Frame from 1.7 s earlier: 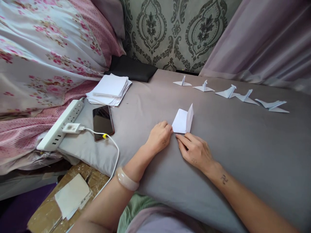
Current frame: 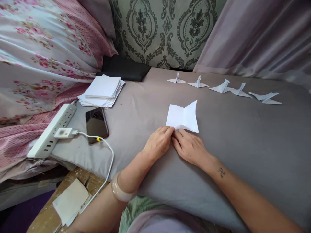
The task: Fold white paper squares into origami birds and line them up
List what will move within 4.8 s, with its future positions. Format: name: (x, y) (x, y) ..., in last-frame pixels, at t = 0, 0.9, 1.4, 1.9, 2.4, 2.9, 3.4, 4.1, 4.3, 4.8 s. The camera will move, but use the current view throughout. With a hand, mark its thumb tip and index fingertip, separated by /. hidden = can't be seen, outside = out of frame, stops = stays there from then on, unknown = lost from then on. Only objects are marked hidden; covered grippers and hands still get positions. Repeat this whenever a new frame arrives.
partly folded white paper: (183, 117) (183, 117) (181, 117) (180, 117) (178, 116) (174, 115) stops
left hand: (171, 135)/(176, 133) (173, 136)/(173, 132) (176, 137)/(174, 133) (177, 138)/(175, 133) (183, 140)/(179, 128) (179, 137)/(176, 130) (170, 134)/(170, 135) (166, 130)/(167, 131) stops
right hand: (174, 138)/(172, 132) (179, 141)/(175, 130) (183, 141)/(177, 133) (188, 124)/(190, 130) (182, 126)/(187, 129) (182, 129)/(176, 126) (179, 130)/(175, 128) (178, 129)/(174, 128) (185, 129)/(179, 127) (188, 133)/(180, 129)

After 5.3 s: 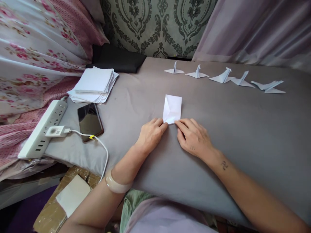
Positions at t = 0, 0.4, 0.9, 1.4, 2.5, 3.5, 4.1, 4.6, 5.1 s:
partly folded white paper: (173, 109) (172, 109) (173, 110) (179, 115) (185, 113) (186, 110) (186, 109) stops
left hand: (163, 127)/(165, 127) (166, 126)/(166, 127) (162, 126)/(166, 126) (170, 124)/(180, 120) (199, 131)/(190, 131) (196, 127)/(190, 129) (195, 125)/(191, 128) (196, 125)/(190, 127) (191, 124)/(186, 125)
right hand: (180, 130)/(174, 123) (177, 131)/(172, 122) (185, 127)/(181, 122) (190, 124)/(186, 123) (209, 134)/(198, 130) (205, 133)/(204, 137) (207, 133)/(205, 136) (206, 133)/(206, 135) (208, 142)/(196, 138)

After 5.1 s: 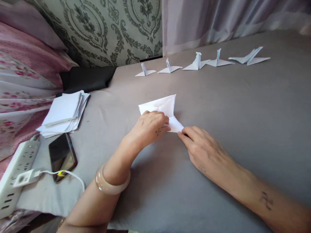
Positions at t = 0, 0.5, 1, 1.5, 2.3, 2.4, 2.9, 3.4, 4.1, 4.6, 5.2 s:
partly folded white paper: (160, 110) (160, 110) (162, 111) (163, 113) (163, 122) (162, 121) (158, 120) (156, 118) (153, 119) (157, 121) (154, 119)
left hand: (169, 127)/(164, 129) (166, 127)/(163, 127) (161, 125)/(163, 123) (158, 126)/(162, 122) (146, 141)/(149, 136) (143, 142)/(145, 137) (137, 141)/(144, 137) (145, 143)/(147, 144) (144, 138)/(145, 141) (144, 143)/(153, 144) (157, 147)/(160, 135)
right hand: (193, 143)/(180, 142) (180, 142)/(177, 139) (178, 140)/(174, 133) (173, 142)/(167, 131) (175, 143)/(172, 146) (174, 143)/(169, 144) (166, 141)/(161, 139) (161, 135)/(167, 139) (159, 130)/(168, 135) (180, 118)/(172, 115) (157, 132)/(159, 134)

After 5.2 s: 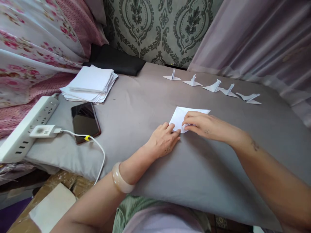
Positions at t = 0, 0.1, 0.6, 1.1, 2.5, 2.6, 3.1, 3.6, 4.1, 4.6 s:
partly folded white paper: (184, 117) (183, 117) (181, 115) (181, 115) (182, 121) (182, 121) (192, 122) (194, 121) (180, 117) (178, 117)
left hand: (180, 139)/(180, 131) (180, 138)/(179, 132) (174, 142)/(172, 134) (171, 141)/(171, 134) (172, 139)/(169, 136) (172, 135)/(169, 134) (196, 155)/(197, 140) (171, 128)/(184, 122) (178, 128)/(176, 132) (181, 129)/(179, 133)
right hand: (187, 127)/(185, 129) (184, 127)/(184, 131) (174, 129)/(174, 131) (172, 129)/(171, 130) (185, 143)/(183, 139) (186, 143)/(184, 138) (212, 133)/(214, 129) (204, 130)/(204, 123) (211, 128)/(211, 121) (200, 138)/(192, 134)

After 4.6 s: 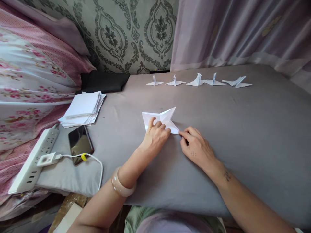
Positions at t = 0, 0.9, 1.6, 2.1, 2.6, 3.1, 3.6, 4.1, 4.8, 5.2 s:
left hand: (164, 132)/(165, 136) (171, 127)/(168, 131) (169, 126)/(169, 131) (169, 125)/(170, 130) (167, 125)/(169, 130) (167, 125)/(169, 129) (167, 126)/(167, 132) (153, 137)/(151, 125) (145, 138)/(145, 136) (146, 139)/(146, 139)
right hand: (184, 137)/(177, 134) (182, 132)/(181, 135) (181, 138)/(176, 134) (178, 142)/(177, 136) (179, 143)/(177, 133) (179, 142)/(177, 132) (183, 140)/(183, 139) (171, 138)/(166, 130) (159, 133)/(160, 137) (157, 132)/(161, 135)

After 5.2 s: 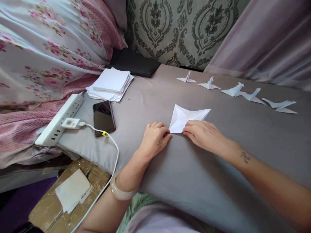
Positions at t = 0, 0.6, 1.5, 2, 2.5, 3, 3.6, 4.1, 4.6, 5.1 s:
partly folded white paper: (185, 118) (182, 117) (181, 118) (180, 118) (181, 118) (186, 120) (180, 116) (178, 118) (181, 116) (201, 104)
left hand: (172, 135)/(170, 135) (169, 132)/(169, 133) (167, 130)/(168, 128) (168, 131)/(175, 133) (165, 136)/(173, 133) (165, 136)/(173, 135) (167, 133)/(174, 132) (167, 132)/(168, 132) (168, 131)/(168, 132) (180, 89)/(172, 91)
right hand: (185, 132)/(186, 135) (185, 128)/(190, 134) (185, 129)/(185, 128) (184, 129)/(184, 126) (184, 130)/(184, 125) (208, 128)/(208, 119) (178, 132)/(173, 129) (177, 132)/(172, 128) (184, 131)/(171, 126) (219, 97)/(214, 98)

